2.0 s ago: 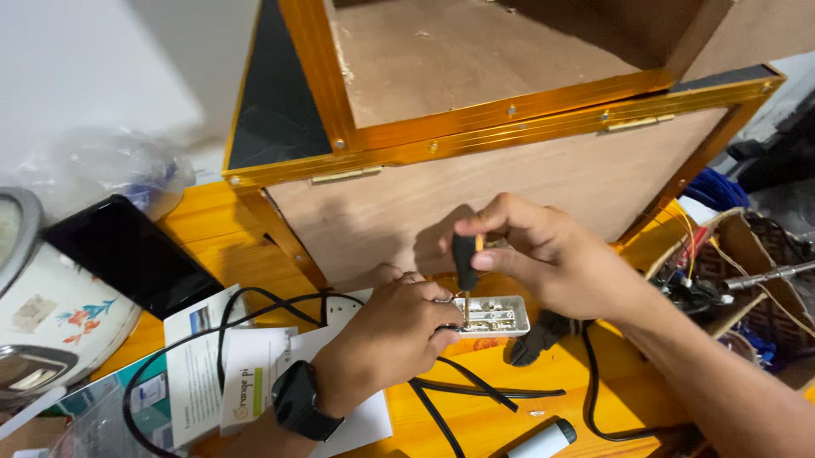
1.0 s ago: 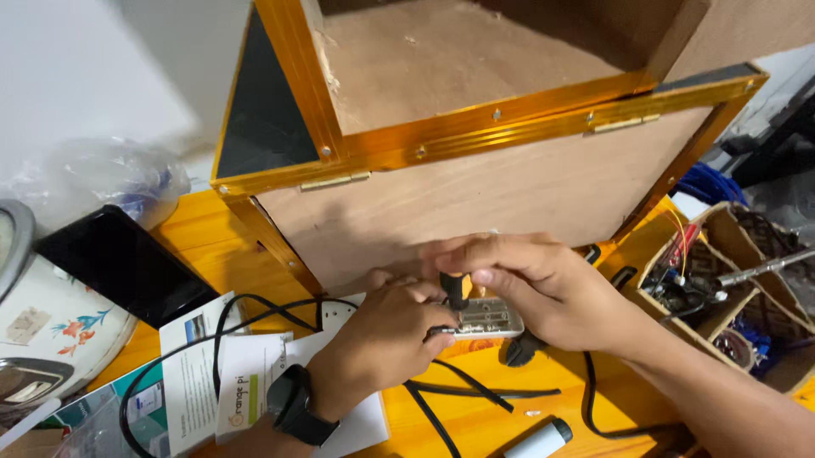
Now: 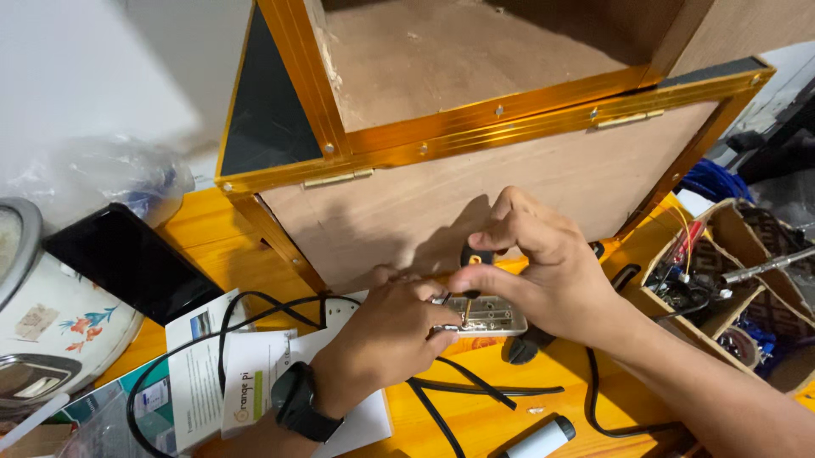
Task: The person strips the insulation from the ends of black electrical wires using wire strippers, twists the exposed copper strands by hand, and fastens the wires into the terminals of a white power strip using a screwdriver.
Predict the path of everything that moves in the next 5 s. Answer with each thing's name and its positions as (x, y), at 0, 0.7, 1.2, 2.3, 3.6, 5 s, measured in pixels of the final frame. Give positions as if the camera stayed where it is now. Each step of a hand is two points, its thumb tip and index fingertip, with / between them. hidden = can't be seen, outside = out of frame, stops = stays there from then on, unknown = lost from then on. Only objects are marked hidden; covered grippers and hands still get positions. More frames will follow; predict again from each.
black and orange screwdriver: (474, 272) (474, 268) (469, 272) (482, 269) (488, 261) (540, 263)
left hand: (452, 337)/(457, 329) (454, 337)/(458, 331) (454, 336)/(452, 330) (455, 336)/(448, 333) (456, 336)/(450, 329) (433, 318)/(448, 310)
right hand: (455, 279)/(482, 242) (466, 280)/(476, 249) (476, 279)/(476, 249) (467, 288)/(494, 240) (486, 281)/(489, 232) (547, 282)/(565, 240)

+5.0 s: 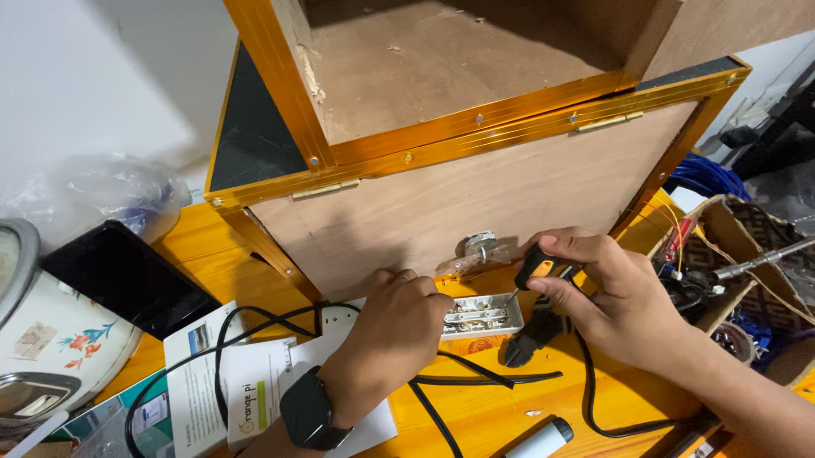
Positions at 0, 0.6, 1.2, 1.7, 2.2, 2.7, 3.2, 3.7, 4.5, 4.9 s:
black and orange screwdriver: (532, 270) (534, 269) (533, 270) (529, 277) (527, 279) (503, 274) (489, 272) (483, 268) (469, 268) (473, 269)
left hand: (429, 326)/(444, 318) (435, 320)/(440, 324) (437, 315)/(437, 314) (436, 310)/(438, 304) (437, 313)/(440, 301) (441, 321)/(440, 309) (444, 321)/(442, 308) (443, 322)/(442, 310) (439, 325)/(442, 313) (437, 324)/(441, 317)
right hand: (540, 288)/(555, 246) (541, 288)/(555, 245) (537, 290)/(551, 246) (533, 298)/(544, 252) (532, 301)/(544, 257) (516, 293)/(534, 249) (496, 288)/(515, 246) (488, 281)/(498, 236) (462, 281)/(479, 245) (469, 267)/(486, 244)

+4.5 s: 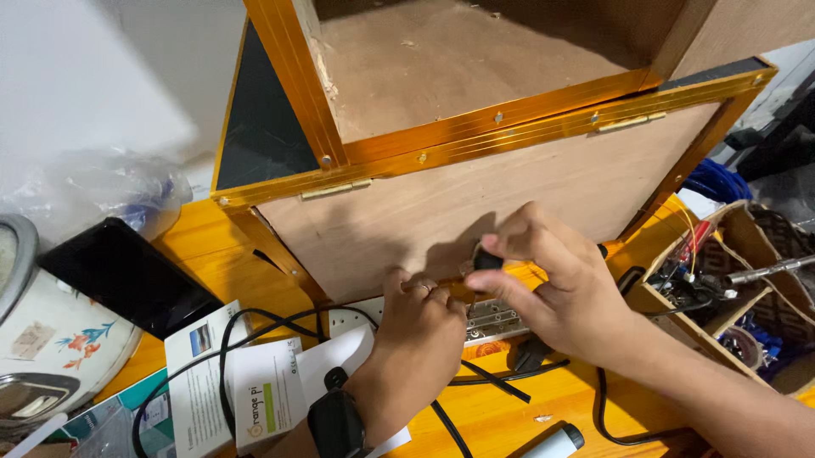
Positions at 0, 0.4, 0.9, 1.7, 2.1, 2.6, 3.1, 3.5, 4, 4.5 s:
black and orange screwdriver: (483, 270) (489, 272) (488, 272) (477, 274) (476, 279) (485, 273) (485, 269) (481, 266) (476, 268) (470, 285)
left hand: (448, 326)/(450, 314) (446, 326)/(450, 318) (445, 329)/(454, 319) (444, 328)/(454, 325) (445, 330)/(456, 328) (420, 330)/(446, 318) (414, 334)/(432, 333) (407, 338)/(435, 335) (426, 349)/(447, 338) (418, 341)/(445, 340)
right hand: (475, 283)/(494, 247) (484, 270)/(502, 246) (501, 276)/(509, 255) (506, 285)/(504, 267) (500, 286)/(501, 269) (491, 284)/(502, 256) (478, 278)/(511, 241) (478, 282)/(495, 247) (478, 293)/(473, 237) (472, 314)/(460, 257)

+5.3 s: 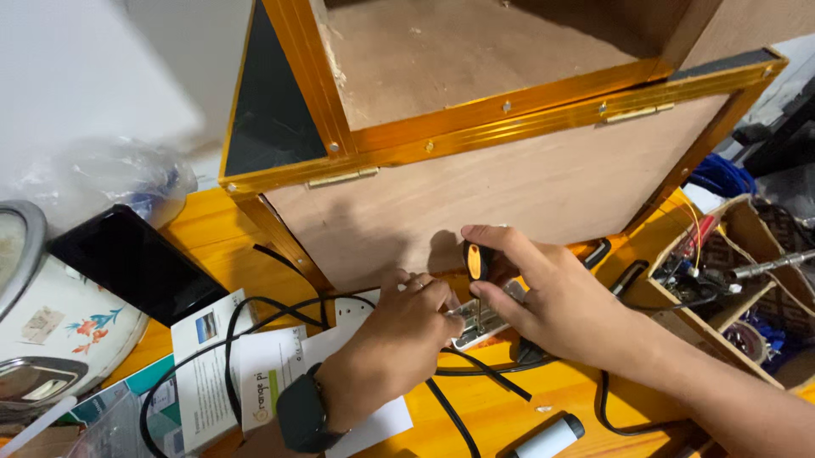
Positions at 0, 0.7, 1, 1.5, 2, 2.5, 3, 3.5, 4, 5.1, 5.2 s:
black and orange screwdriver: (478, 270) (482, 267) (484, 273) (481, 276) (487, 272) (505, 270) (528, 259) (577, 335) (581, 346) (577, 338) (602, 302)
left hand: (442, 339)/(455, 334) (463, 353)/(457, 344) (463, 332)/(456, 329) (447, 314)/(444, 309) (434, 350)/(447, 329) (451, 332)/(451, 325) (459, 327)/(450, 321) (453, 322)/(449, 322) (444, 312)/(443, 315) (454, 320)/(479, 293) (447, 300)/(467, 278)
right hand: (480, 294)/(468, 234) (483, 293)/(478, 231) (483, 297)/(476, 237) (480, 300)/(475, 243) (479, 304)/(477, 241) (495, 298)/(505, 235) (521, 280)/(541, 218) (561, 356)/(569, 340) (578, 366)/(585, 363) (574, 354)/(569, 351) (580, 320)/(575, 281)

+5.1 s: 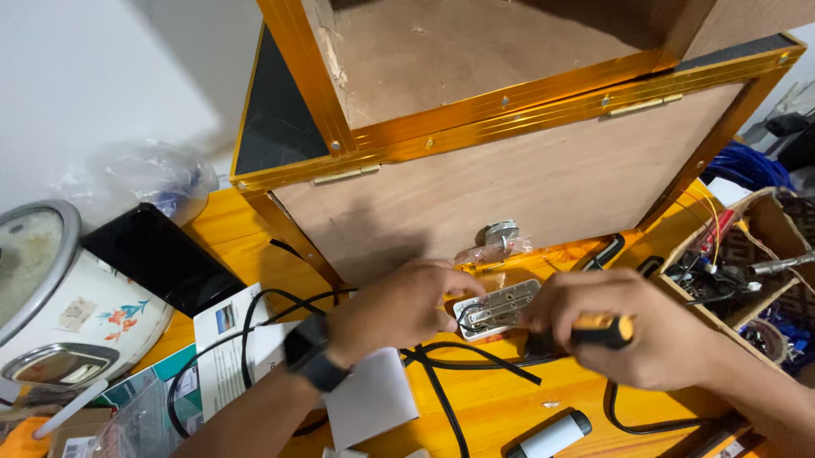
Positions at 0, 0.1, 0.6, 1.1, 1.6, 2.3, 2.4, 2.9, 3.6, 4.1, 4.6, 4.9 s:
black and orange screwdriver: (579, 332) (604, 296) (585, 306) (590, 321) (558, 320) (562, 306) stops
open white power strip housing: (499, 309) (475, 316) stops
short black wire piece: (494, 365) (494, 365) (494, 365) (494, 365) (494, 365) (489, 373) (494, 364) (566, 209) (573, 209) (522, 243) (490, 246) (463, 253)
long black power cable: (276, 317) (276, 317) (276, 317) (276, 317) (271, 320) (257, 298) (257, 298) (253, 294) (275, 322) (257, 313) (266, 312) (266, 312)
white Orange Pi box: (327, 370) (327, 370) (327, 370) (327, 370) (327, 370) (327, 370) (327, 370) (327, 370) (305, 382) (266, 390) (261, 379) (261, 379)
left hand: (459, 315)/(483, 288) (450, 295)/(470, 273) (441, 368)/(441, 350) (466, 342)/(472, 344) (440, 323)/(444, 317) (382, 304)/(402, 296) (379, 304)/(395, 295) (401, 318)/(407, 292) (394, 359)/(401, 363) (394, 332)/(381, 336) (492, 267)/(493, 244) (470, 262)/(473, 247)
right hand: (579, 349)/(573, 346) (584, 315)/(578, 275) (607, 317)/(571, 294) (609, 329)/(577, 314) (577, 333)/(552, 305) (511, 426)/(470, 404) (513, 427)/(473, 412) (642, 190)/(636, 193) (636, 171)/(640, 128) (576, 228)/(580, 174) (562, 271)/(554, 230) (574, 327)/(543, 281)

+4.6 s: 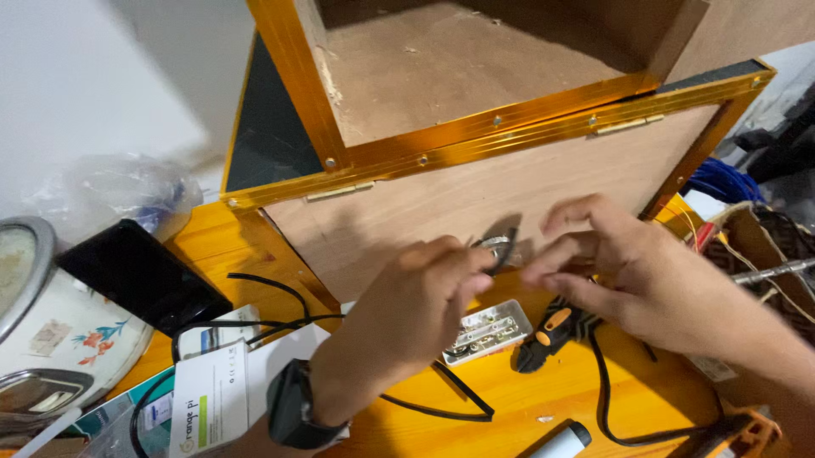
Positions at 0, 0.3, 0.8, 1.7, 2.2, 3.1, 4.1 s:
black and orange screwdriver: (559, 318) (559, 318) (537, 286) (534, 278) (534, 278) (534, 278) hidden
short black wire piece: (490, 263) (464, 270) (458, 279) (437, 282) (435, 295) (445, 305) (435, 309)
black and grey wire-cutting pliers: (574, 324) (574, 324) (560, 330) (567, 326) (594, 251) (566, 271) (564, 293)
left hand: (492, 283)/(493, 261) (470, 279)/(473, 264) (479, 287)/(498, 262) (464, 262)/(471, 239) (460, 246)/(464, 222) (478, 266)/(474, 247) (463, 269)/(454, 265)
right hand: (559, 287)/(551, 247) (570, 342)/(539, 296) (559, 321)/(538, 263) (583, 360)/(533, 296) (574, 291)/(580, 255) (564, 307)/(554, 277) (562, 329)/(584, 322)

